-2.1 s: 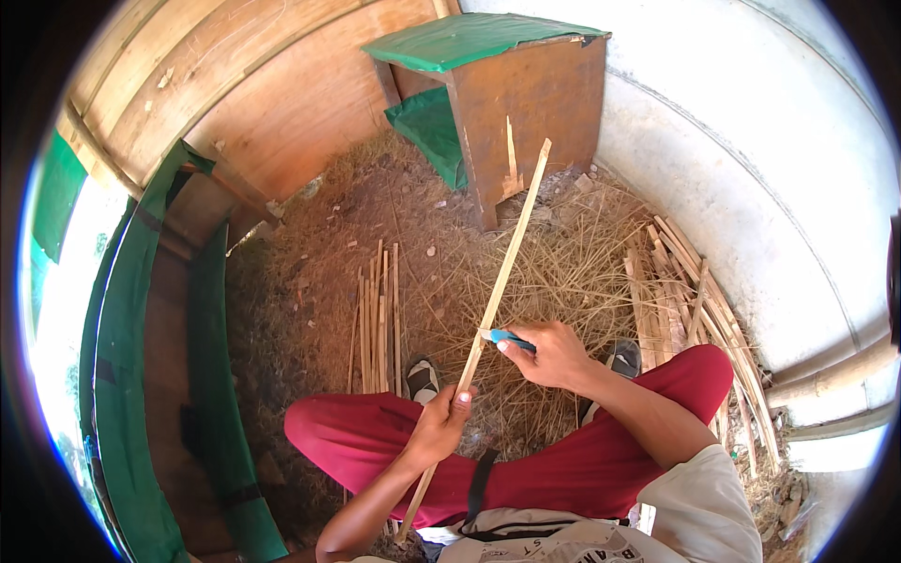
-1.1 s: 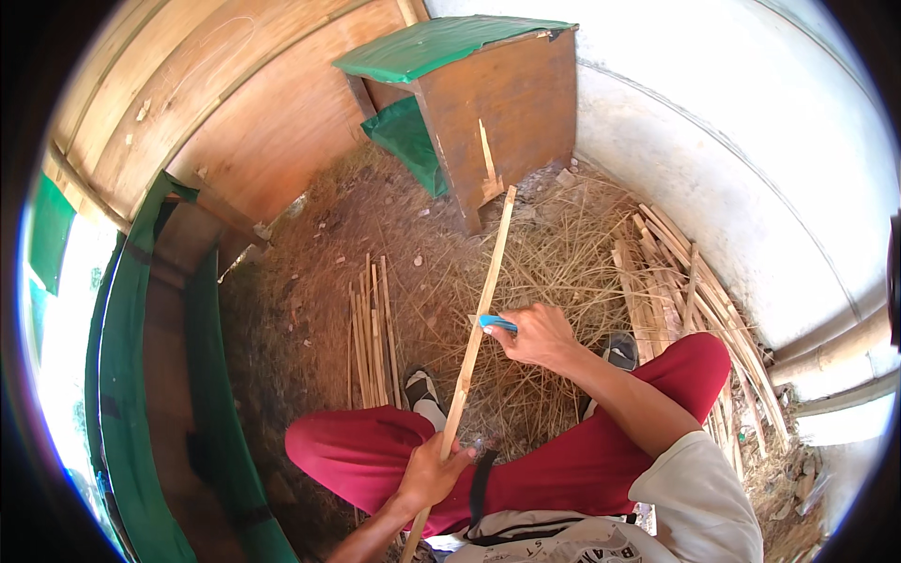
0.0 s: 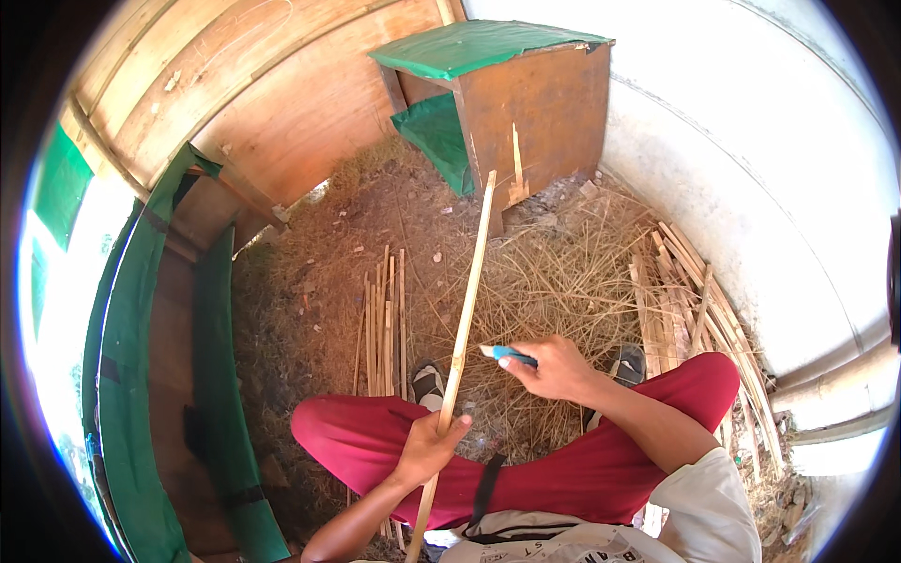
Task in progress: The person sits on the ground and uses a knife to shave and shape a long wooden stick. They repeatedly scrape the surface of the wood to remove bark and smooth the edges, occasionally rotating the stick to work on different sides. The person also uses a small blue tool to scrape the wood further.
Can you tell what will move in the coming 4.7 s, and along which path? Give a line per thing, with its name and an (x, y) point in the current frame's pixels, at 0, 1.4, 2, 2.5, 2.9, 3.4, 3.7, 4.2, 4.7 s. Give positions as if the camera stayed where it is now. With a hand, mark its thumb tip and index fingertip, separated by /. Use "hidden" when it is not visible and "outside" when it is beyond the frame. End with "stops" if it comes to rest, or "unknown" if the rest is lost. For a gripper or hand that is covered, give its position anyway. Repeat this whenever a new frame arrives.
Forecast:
long flat bamboo stick: (458, 363) (476, 358) (473, 360) (484, 384) (481, 420) (474, 432) (422, 394) (441, 372) (479, 347)
blue utility knife: (510, 355) (500, 357) (501, 335) (542, 289) (574, 276) (615, 268) (578, 286) (521, 307) (513, 350)
left hand: (468, 419)/(455, 436) (465, 438)/(457, 428) (459, 443)/(451, 432) (456, 464)/(448, 461) (437, 504)/(427, 498) (419, 513)/(404, 507) (404, 485)/(384, 481) (423, 467)/(396, 459) (464, 415)/(457, 414)
right hand: (506, 362)/(510, 352) (495, 365)/(507, 353) (497, 345)/(510, 331) (537, 295)/(543, 295) (566, 276)/(577, 287) (607, 267)/(619, 281) (573, 286)/(591, 299) (516, 310)/(524, 326) (507, 359)/(517, 352)

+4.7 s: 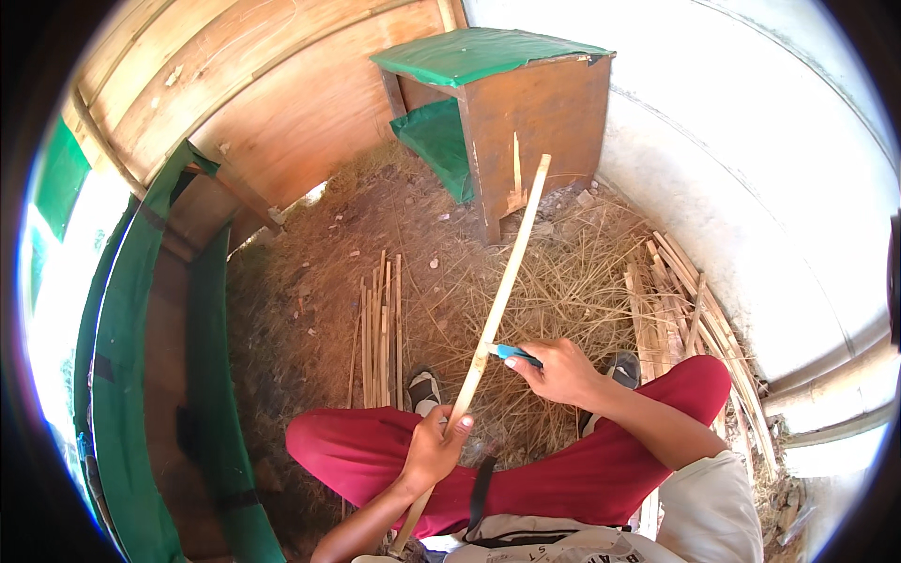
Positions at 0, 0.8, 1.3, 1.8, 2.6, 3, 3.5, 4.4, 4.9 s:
long flat bamboo stick: (481, 352) (486, 369) (482, 404) (475, 428) (473, 444) (447, 393) (483, 358) (499, 412) (483, 374)
blue utility knife: (515, 355) (517, 356) (544, 313) (571, 288) (601, 275) (550, 297) (511, 354) (581, 277) (504, 370)
left hand: (467, 418)/(459, 418) (467, 415)/(472, 435) (453, 457)/(457, 476) (425, 498)/(429, 514) (390, 508)/(388, 504) (408, 478)/(407, 486) (467, 418)/(470, 423) (463, 481)/(460, 490) (460, 442)/(460, 457)
right hand: (511, 363)/(519, 357) (512, 364)/(522, 350) (537, 315)/(547, 312) (567, 289)/(575, 290) (591, 276)/(600, 293) (546, 301)/(558, 313) (504, 358)/(518, 362) (574, 282)/(580, 298) (498, 375)/(509, 372)

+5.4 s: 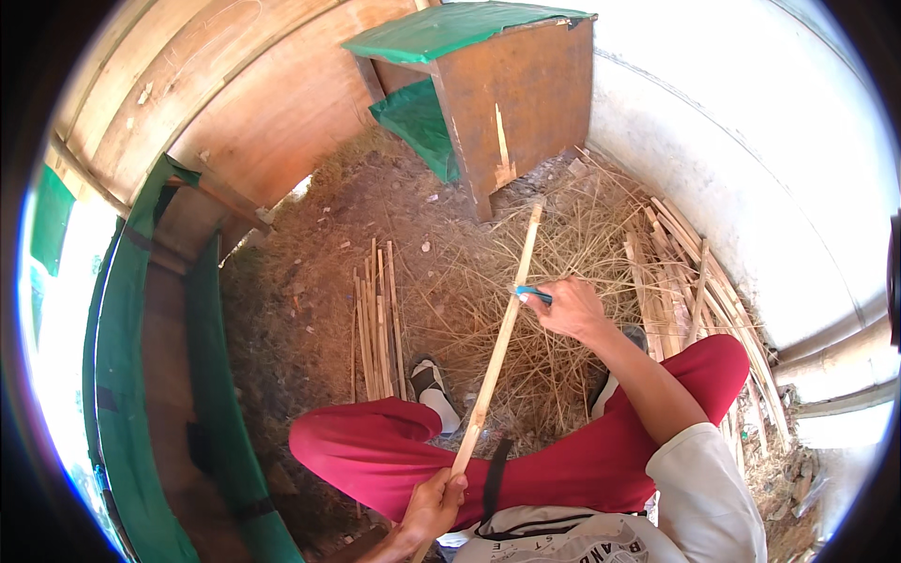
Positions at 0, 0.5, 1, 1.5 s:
long flat bamboo stick: (486, 394) (481, 415) (451, 388) (477, 344)
blue utility knife: (534, 293) (545, 275) (554, 265) (511, 340)
left hand: (464, 478)/(461, 489) (448, 501)/(449, 511) (422, 495)/(423, 500) (463, 405)/(473, 408)
right hand: (528, 295)/(540, 299) (534, 282)/(551, 294) (552, 268)/(564, 286) (499, 348)/(510, 345)

